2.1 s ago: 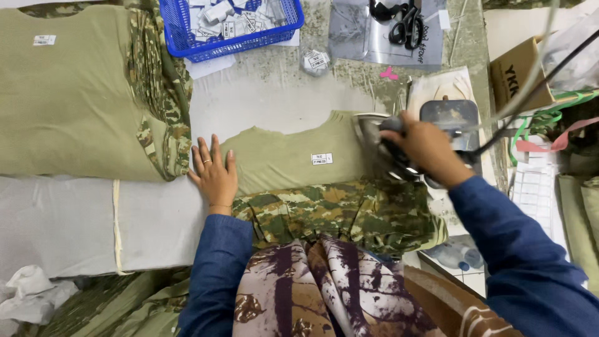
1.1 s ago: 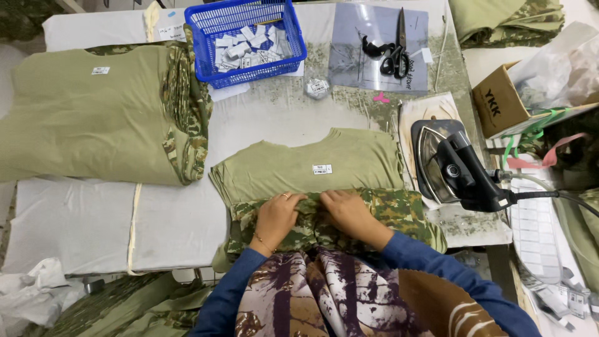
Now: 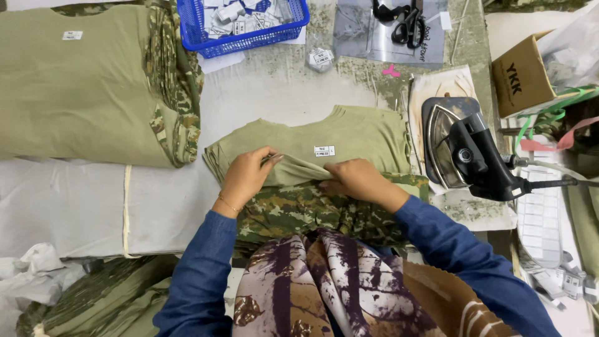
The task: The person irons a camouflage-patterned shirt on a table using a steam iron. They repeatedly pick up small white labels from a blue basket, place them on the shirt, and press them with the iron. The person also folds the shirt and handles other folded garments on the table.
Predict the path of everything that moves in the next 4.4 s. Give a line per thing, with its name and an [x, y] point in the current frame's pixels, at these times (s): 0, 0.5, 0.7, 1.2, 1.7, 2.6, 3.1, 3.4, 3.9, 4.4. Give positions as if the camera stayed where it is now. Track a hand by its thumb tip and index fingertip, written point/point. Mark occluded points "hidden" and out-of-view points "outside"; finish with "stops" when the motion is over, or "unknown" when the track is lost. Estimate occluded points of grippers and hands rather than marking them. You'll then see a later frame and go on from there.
black steam iron: [465, 153] [465, 153] [465, 153] [465, 153] [465, 153] [465, 153] [465, 153] [465, 153] [465, 153] [430, 143]
olive and camouflage shirt: [304, 174] [305, 177] [303, 174] [312, 158] stops
small white label: hidden hidden hidden hidden hidden [320, 65] [315, 148] stops
left hand: [278, 161]/[279, 156] [271, 168]/[277, 168] [275, 168]/[273, 166] [272, 135]/[261, 134] [267, 123]/[258, 122] [268, 134]/[261, 114] [305, 155]/[268, 129] [305, 157]/[268, 128] [306, 152]/[273, 125] [252, 142]/[237, 127]
right hand: [325, 187]/[334, 177] [334, 192]/[339, 176] [340, 175]/[336, 170] [367, 129]/[380, 123] [372, 115]/[378, 115] [322, 74]/[324, 66] [325, 151]/[339, 143] [325, 151]/[338, 143] [329, 149]/[343, 140] [402, 131]/[416, 116]

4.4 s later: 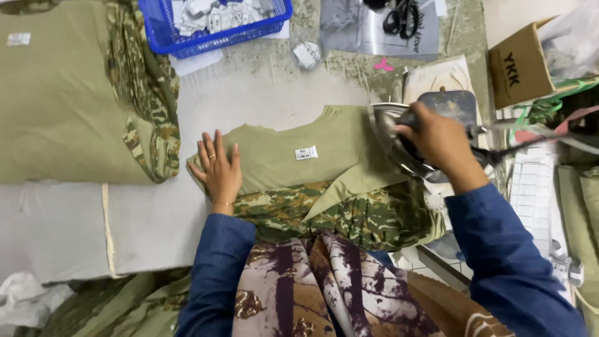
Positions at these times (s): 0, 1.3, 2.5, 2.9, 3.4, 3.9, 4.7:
black steam iron: [426, 142] [476, 155] [476, 155] [476, 155] [476, 155] [476, 155] [408, 143]
olive and camouflage shirt: hidden [311, 204] [297, 158] stops
left hand: [237, 149]/[218, 133] [302, 196]/[295, 192] [281, 152]/[272, 129] [296, 145]/[294, 134] [283, 162]/[264, 144] [293, 161]/[257, 134] [224, 169]/[199, 160]
right hand: [396, 131]/[410, 113] [317, 212]/[310, 179] [303, 48]/[305, 46] [306, 154]/[304, 150] [312, 152]/[311, 145] [312, 153]/[324, 142] [382, 135]/[396, 113]

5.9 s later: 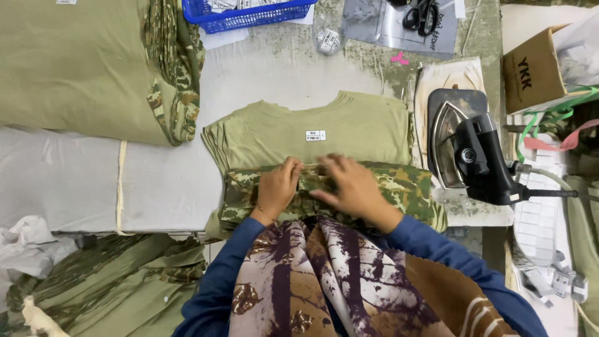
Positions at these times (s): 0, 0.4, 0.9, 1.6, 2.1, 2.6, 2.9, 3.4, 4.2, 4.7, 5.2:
black steam iron: [472, 154] [472, 154] [472, 154] [472, 154] [472, 154] [472, 154] [472, 154] [472, 154] [325, 131] [464, 145] [468, 150]
olive and camouflage shirt: [311, 175] [319, 148] [315, 142] [310, 139] stops
olive and camouflage shirt: hidden hidden hidden hidden hidden hidden hidden hidden hidden [309, 175] [315, 146]
left hand: [302, 166]/[298, 168] [269, 150]/[263, 144] [266, 114]/[260, 115] [274, 120]/[252, 100] [289, 128]/[274, 105] [301, 134]/[264, 110] [305, 140]/[266, 109] [286, 132]/[267, 105] [307, 199]/[298, 185] [301, 175]/[296, 175] [278, 155]/[273, 152]
right hand: [312, 193]/[318, 157] [388, 145]/[383, 136] [372, 102]/[375, 102] [330, 40]/[330, 35] [326, 120]/[312, 113] [326, 135]/[339, 130] [325, 137]/[339, 130] [374, 123]/[389, 107] [294, 135]/[299, 111] [462, 115]/[490, 120] [376, 134]/[371, 131]

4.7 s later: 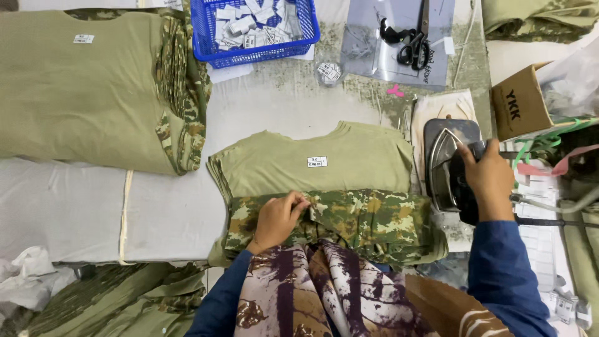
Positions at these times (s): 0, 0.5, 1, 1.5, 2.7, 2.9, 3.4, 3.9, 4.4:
black steam iron: [463, 174] [467, 180] [467, 180] [467, 180] [467, 180] [467, 180] [467, 180] [418, 160] [354, 158]
olive and camouflage shirt: [314, 203] [319, 175] [313, 171] stops
left hand: [307, 206]/[302, 205] [284, 185]/[279, 182] [270, 139]/[266, 140] [316, 177]/[313, 152] [304, 166]/[270, 139] [306, 167]/[270, 138] [308, 164]/[288, 136] [254, 155]/[235, 140] [225, 155]/[200, 146]
right hand: [459, 146]/[486, 151] [378, 164]/[373, 161] [370, 135]/[371, 134] [355, 111]/[360, 93] [325, 162]/[338, 153] [326, 163]/[339, 154] [341, 156]/[352, 148] [396, 147]/[403, 132] [327, 142]/[337, 123]

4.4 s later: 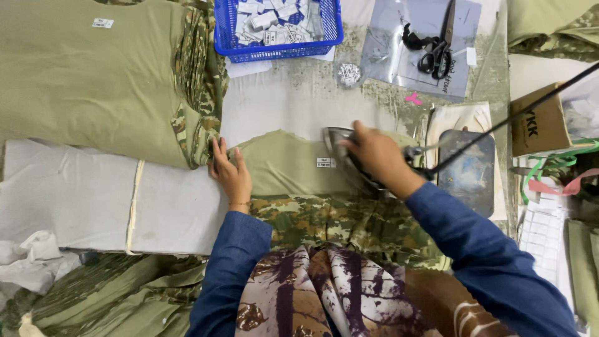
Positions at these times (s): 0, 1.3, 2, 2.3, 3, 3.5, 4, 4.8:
black steam iron: [370, 163] [479, 184] stops
olive and camouflage shirt: hidden [326, 209] [330, 197] [327, 170] stops
small white label: hidden hidden hidden hidden hidden [358, 59] [333, 161] [330, 161]
left hand: [238, 150]/[214, 139] [308, 219]/[316, 208] [279, 206]/[278, 189] [285, 139]/[277, 136] [308, 154]/[301, 130] [308, 154]/[301, 131] [305, 156]/[281, 134] [315, 165]/[292, 132]
right hand: [343, 145]/[355, 126] [339, 210]/[345, 210] [399, 202]/[387, 190] [380, 144]/[386, 141] [352, 69]/[355, 63] [359, 69]/[363, 48] [341, 168]/[354, 161] [347, 167]/[360, 154]

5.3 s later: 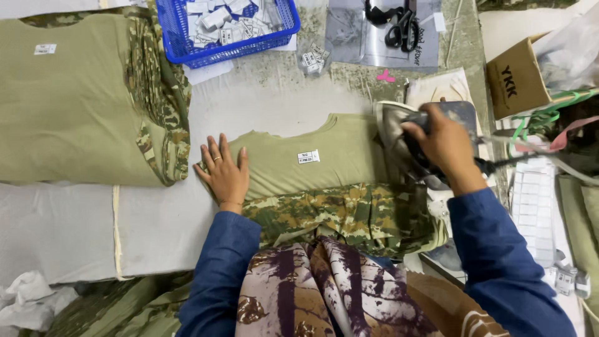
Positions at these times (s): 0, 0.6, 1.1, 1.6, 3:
black steam iron: [426, 144] [366, 147] [466, 150] [463, 157] [463, 157]
olive and camouflage shirt: hidden hidden hidden [318, 206] [304, 163]
left hand: [244, 151]/[222, 136] [218, 154]/[195, 141] [234, 153]/[207, 139] [309, 216]/[304, 208] [242, 139]/[229, 126]
right hand: [405, 129]/[419, 112] [335, 129]/[349, 109] [447, 126]/[489, 103] [315, 211]/[324, 210] [349, 124]/[353, 114]

